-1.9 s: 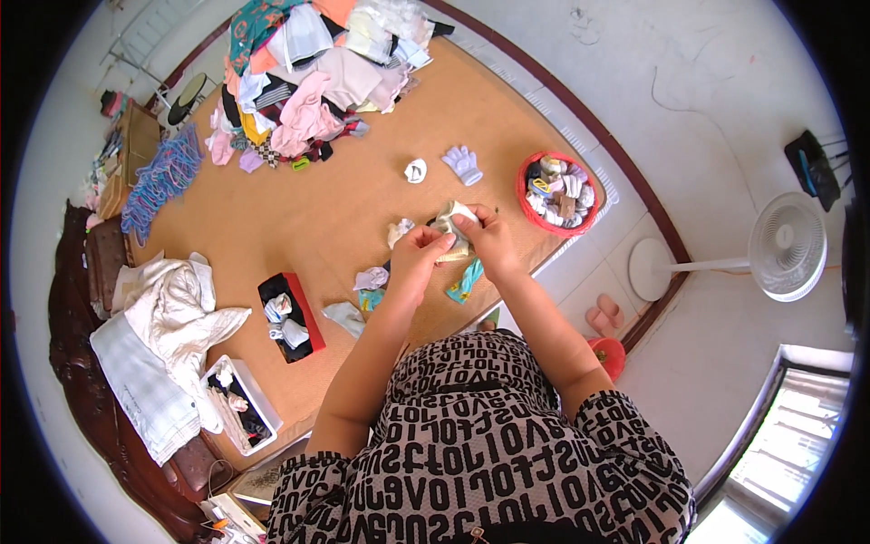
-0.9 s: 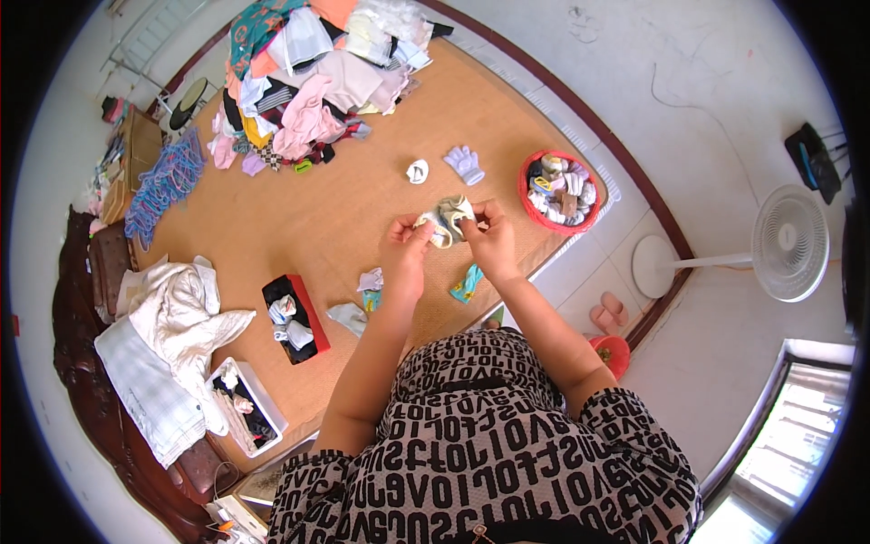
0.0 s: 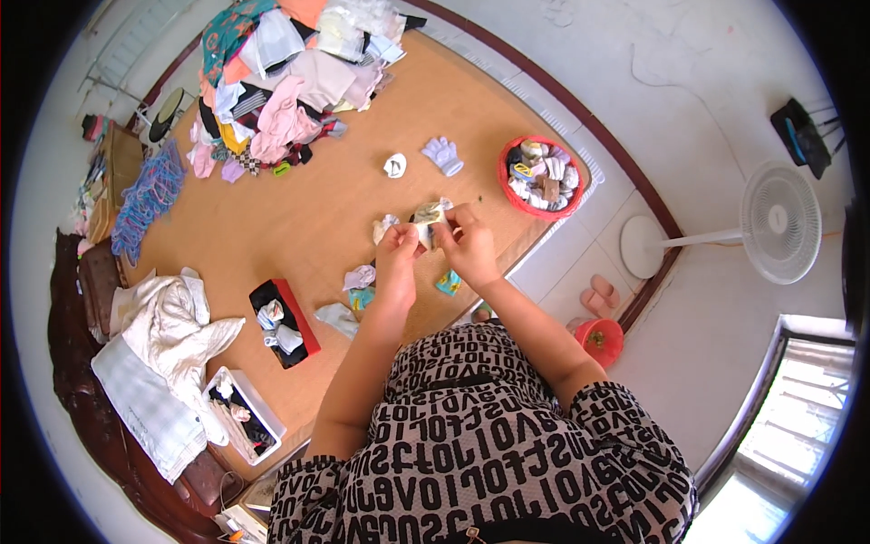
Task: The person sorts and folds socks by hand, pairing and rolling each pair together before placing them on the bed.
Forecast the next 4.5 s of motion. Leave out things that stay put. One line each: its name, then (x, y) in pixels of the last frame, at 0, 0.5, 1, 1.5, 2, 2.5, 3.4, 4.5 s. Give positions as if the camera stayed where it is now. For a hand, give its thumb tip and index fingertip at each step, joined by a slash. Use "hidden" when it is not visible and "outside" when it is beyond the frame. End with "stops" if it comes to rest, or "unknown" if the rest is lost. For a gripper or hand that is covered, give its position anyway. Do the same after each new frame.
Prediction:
cream and grey sock pair: (430, 223) (443, 244) (449, 224) (516, 223) (568, 199) hidden hidden hidden
black sock with grey frilly cuff: hidden (427, 213) (427, 213) (427, 213) (427, 213) (427, 213) (406, 300) (388, 222)
black sock with white trim: hidden (389, 250) (389, 250) (389, 250) (389, 250) (389, 250) (389, 250) (439, 245)
left hand: (413, 227)/(419, 224) (418, 229)/(424, 232) (433, 233)/(443, 229) (500, 253)/(491, 235) (504, 273)/(504, 272) (470, 303)/(471, 304) (393, 296)/(402, 292) (401, 214)/(409, 214)
right hand: (436, 230)/(442, 221) (452, 232)/(444, 235) (461, 233)/(457, 226) (515, 229)/(516, 221) (570, 200)/(570, 193) (494, 240)/(489, 235) (444, 309)/(438, 309) (438, 224)/(432, 207)

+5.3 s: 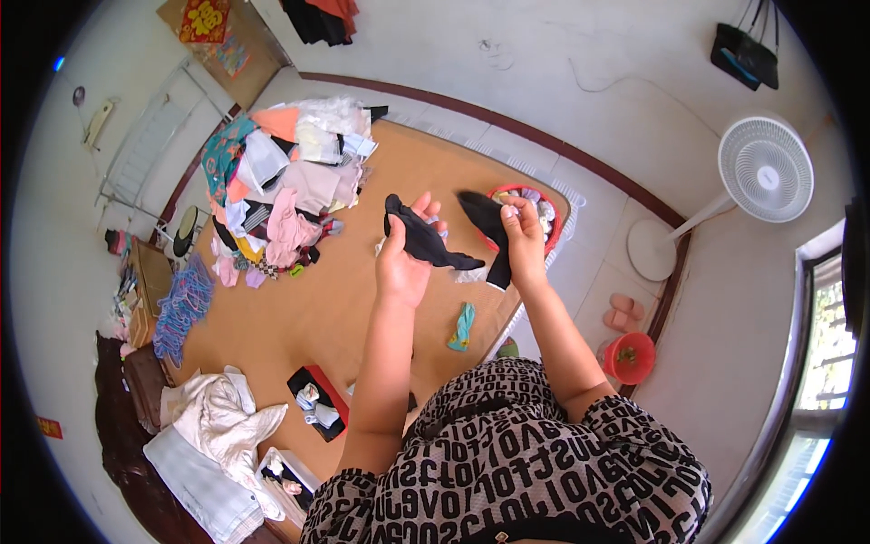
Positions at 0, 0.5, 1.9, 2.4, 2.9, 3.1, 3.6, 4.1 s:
black sock with grey frilly cuff: (424, 241) (443, 226) (427, 237) (420, 232) (436, 217) (406, 242) (428, 262) (390, 233)
black sock with white trim: (491, 228) (462, 247) (454, 242) (441, 249) (449, 221) (405, 241) (431, 263) (403, 228)
left hand: (399, 216)/(423, 200) (429, 223)/(433, 214) (419, 238)/(432, 217) (398, 203)/(411, 197) (400, 209)/(406, 200) (408, 207)/(411, 221) (405, 211)/(417, 233) (329, 171)/(339, 197)
right hand: (499, 211)/(494, 206) (460, 227)/(461, 228) (463, 227)/(461, 222) (468, 235)/(473, 227) (453, 220)/(455, 215) (406, 279)/(399, 279) (418, 207)/(424, 208) (432, 259)/(424, 235)

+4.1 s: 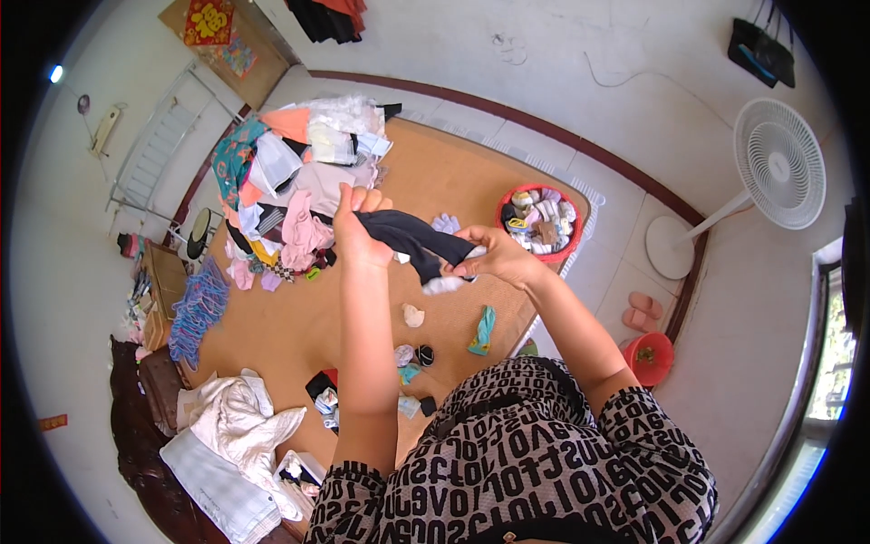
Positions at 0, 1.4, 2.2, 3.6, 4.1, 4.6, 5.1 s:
black sock with grey frilly cuff: (411, 242) (435, 247) (461, 239) (472, 308) (476, 299) (469, 294) (481, 294)
black sock with white trim: (424, 238) (438, 258) (459, 246) (472, 308) (476, 299) (466, 290) (479, 292)
left hand: (345, 180)/(357, 208) (390, 176)/(419, 190) (462, 269)/(455, 259) (460, 294)/(472, 301) (464, 295)/(481, 307) (469, 291)/(470, 282) (466, 282)/(476, 275)
right hand: (456, 271)/(446, 246) (432, 235)/(436, 214) (462, 192)/(460, 186) (486, 320)/(481, 312) (496, 328)/(484, 321) (483, 324)/(490, 308) (486, 272)/(484, 277)

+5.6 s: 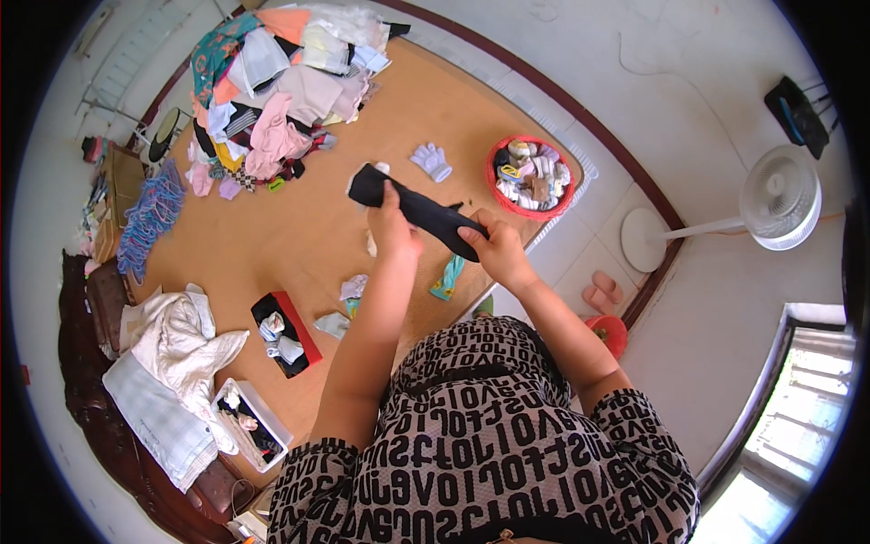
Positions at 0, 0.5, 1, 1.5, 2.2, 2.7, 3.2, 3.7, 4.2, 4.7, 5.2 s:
black sock with grey frilly cuff: (423, 212) (408, 206) (413, 196) (427, 202) (438, 223) (447, 224) (452, 229) (464, 240) (480, 212) (462, 218) (443, 215)
black sock with white trim: (419, 211) (403, 206) (409, 197) (424, 202) (435, 220) (443, 219) (448, 224) (460, 250) (478, 215) (462, 218) (441, 218)
left hand: (384, 179)/(391, 180) (346, 165)/(355, 166) (352, 165)/(375, 152) (372, 182)/(403, 172) (450, 230)/(456, 231) (457, 238)/(469, 229) (467, 242)/(466, 229) (448, 229)/(456, 224) (469, 242)/(465, 228) (435, 220)/(447, 220) (429, 211)/(419, 211)
right hand: (462, 235)/(470, 231) (469, 247)/(479, 244) (476, 232)/(474, 231) (468, 221)/(474, 192) (474, 262)/(461, 235) (476, 255)/(481, 245) (477, 253)/(485, 230) (474, 247)/(465, 230) (484, 220)/(477, 210) (485, 211)/(488, 205) (455, 244)/(462, 236)

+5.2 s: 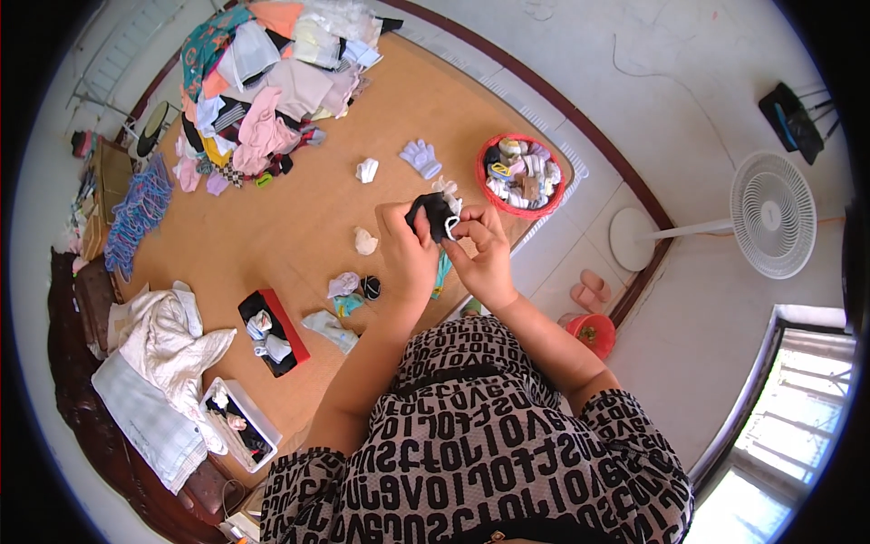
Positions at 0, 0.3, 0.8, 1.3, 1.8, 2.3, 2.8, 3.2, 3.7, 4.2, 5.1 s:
black sock with grey frilly cuff: (435, 214) (438, 215) (443, 211) (436, 212) (448, 199) (452, 205) (475, 234) (450, 240) (446, 226) (448, 232) (504, 166)
black sock with white trim: (434, 216) (437, 218) (441, 208) (436, 208) (448, 202) (451, 208) (475, 234) (450, 240) (446, 226) (448, 232) (504, 166)
left hand: (421, 210)/(411, 210) (428, 218)/(428, 211) (431, 213)/(426, 214) (423, 210)/(414, 210) (443, 216)/(430, 213) (447, 228)/(438, 219) (447, 246)/(448, 239) (443, 246)/(445, 226) (435, 232)/(437, 222) (426, 235)/(432, 231) (418, 312)/(422, 313)
right hand: (447, 243)/(454, 235) (444, 236)/(454, 232) (462, 219)/(467, 207) (467, 223)/(472, 222) (442, 238)/(446, 228) (466, 220)/(472, 207) (485, 195)/(478, 208) (458, 192)/(454, 214) (456, 226)/(456, 211) (444, 230)/(441, 218) (504, 170)/(506, 163)

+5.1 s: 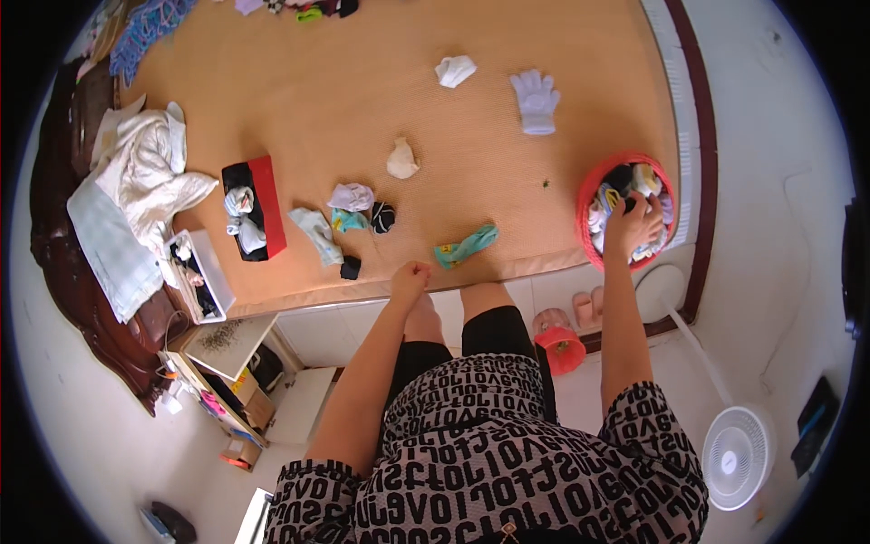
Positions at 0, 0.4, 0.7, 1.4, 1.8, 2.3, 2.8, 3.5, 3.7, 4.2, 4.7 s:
beige sock: (401, 159) (401, 159) (401, 159) (361, 246) (336, 273) (247, 214) stops
teal sock with yellow label: (349, 219) (349, 219) (349, 219) (349, 219) (349, 219) (349, 219) (349, 219) (349, 240) (343, 265) (360, 348) (413, 416)
teal sock with yellow label: (466, 246) (466, 246) (466, 246) (466, 246) (466, 246) (466, 246) (466, 246) (465, 245) (427, 265) (421, 361) (458, 413)
left hand: (426, 268)/(430, 268) (424, 264)/(427, 262) (420, 265)/(425, 261) (365, 249)/(362, 234) (344, 269)/(334, 262) (254, 223)/(252, 215) (288, 218)/(273, 213) (340, 236)/(339, 236) (307, 257)/(312, 255) (301, 334)/(307, 335) (381, 403)/(409, 387)
right hand: (623, 199)/(632, 195) (463, 232)/(455, 219) (420, 176)/(408, 163) (390, 239)/(379, 232) (350, 272)/(352, 256) (312, 279)/(313, 274) (390, 234)/(392, 230) (469, 253)/(472, 255) (445, 268)/(442, 265) (432, 351)/(429, 333) (469, 415)/(484, 393)

